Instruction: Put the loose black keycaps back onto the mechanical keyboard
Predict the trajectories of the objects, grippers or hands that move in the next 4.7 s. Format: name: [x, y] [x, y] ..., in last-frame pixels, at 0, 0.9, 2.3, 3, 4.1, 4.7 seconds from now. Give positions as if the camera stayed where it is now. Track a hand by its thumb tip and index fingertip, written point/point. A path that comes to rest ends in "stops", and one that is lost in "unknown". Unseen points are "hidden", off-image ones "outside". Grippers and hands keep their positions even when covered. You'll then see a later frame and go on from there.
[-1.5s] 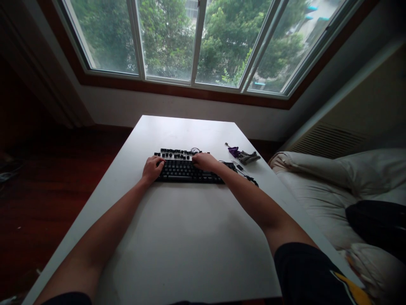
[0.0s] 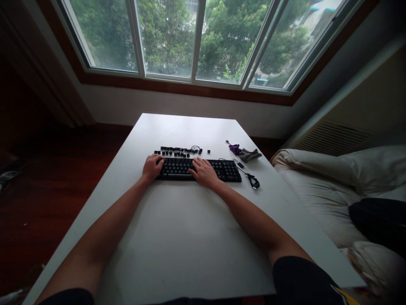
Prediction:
right hand: [189, 170]/[191, 161] [189, 156]/[187, 152] [191, 162]/[189, 162] [191, 161]/[189, 158] [185, 172]/[189, 161] [209, 161]/[205, 158]

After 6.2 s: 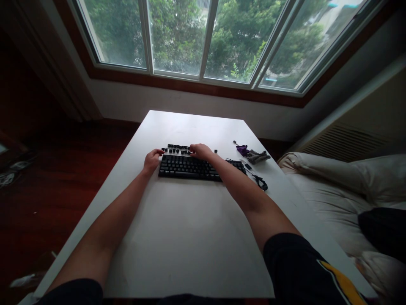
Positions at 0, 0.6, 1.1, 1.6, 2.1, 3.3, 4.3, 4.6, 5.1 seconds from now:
right hand: [192, 156]/[191, 152] [196, 153]/[192, 152] [196, 158]/[192, 155] [193, 161]/[192, 160] [194, 161]/[193, 161] [195, 162]/[192, 161] [193, 170]/[192, 162] [194, 160]/[193, 158] [190, 154]/[190, 151]

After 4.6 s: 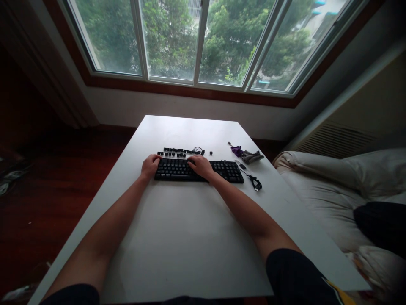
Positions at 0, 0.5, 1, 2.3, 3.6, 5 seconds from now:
right hand: [189, 163]/[188, 160] [185, 157]/[185, 154] [186, 159]/[185, 158] [184, 159]/[189, 161] [183, 156]/[181, 153] [182, 162]/[181, 161]

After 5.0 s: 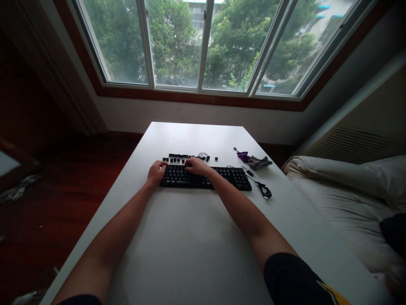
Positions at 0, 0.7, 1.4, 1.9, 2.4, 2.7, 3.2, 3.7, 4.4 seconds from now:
right hand: [187, 168]/[186, 167] [184, 166]/[186, 165] [186, 164]/[186, 162] [185, 162]/[183, 159] [185, 164]/[184, 163] [185, 169]/[183, 168] [183, 169]/[183, 168] [180, 167]/[184, 167] [181, 162]/[178, 158]

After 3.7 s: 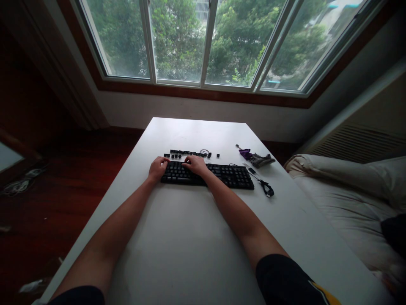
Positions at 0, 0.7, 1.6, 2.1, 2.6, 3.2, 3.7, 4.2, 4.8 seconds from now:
right hand: [182, 164]/[186, 163] [183, 158]/[179, 154] [182, 159]/[180, 157] [182, 165]/[180, 164] [181, 165]/[180, 164] [182, 166]/[180, 165] [182, 166]/[181, 165] [184, 160]/[185, 162] [183, 164]/[185, 161]

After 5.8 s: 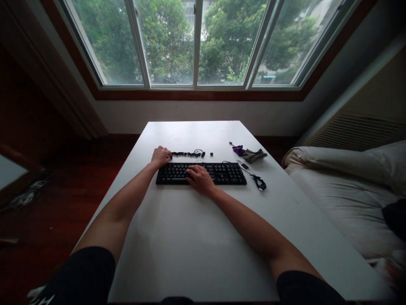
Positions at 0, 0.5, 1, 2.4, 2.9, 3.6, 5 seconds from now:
black keycap: [170, 158] [170, 154] [171, 164] [171, 161] [172, 165] hidden hidden
left hand: [170, 159]/[172, 157] [171, 157]/[172, 156] [171, 167]/[173, 166] [173, 162]/[172, 159] [174, 165]/[171, 165] [165, 158]/[167, 155] [168, 165]/[170, 165]

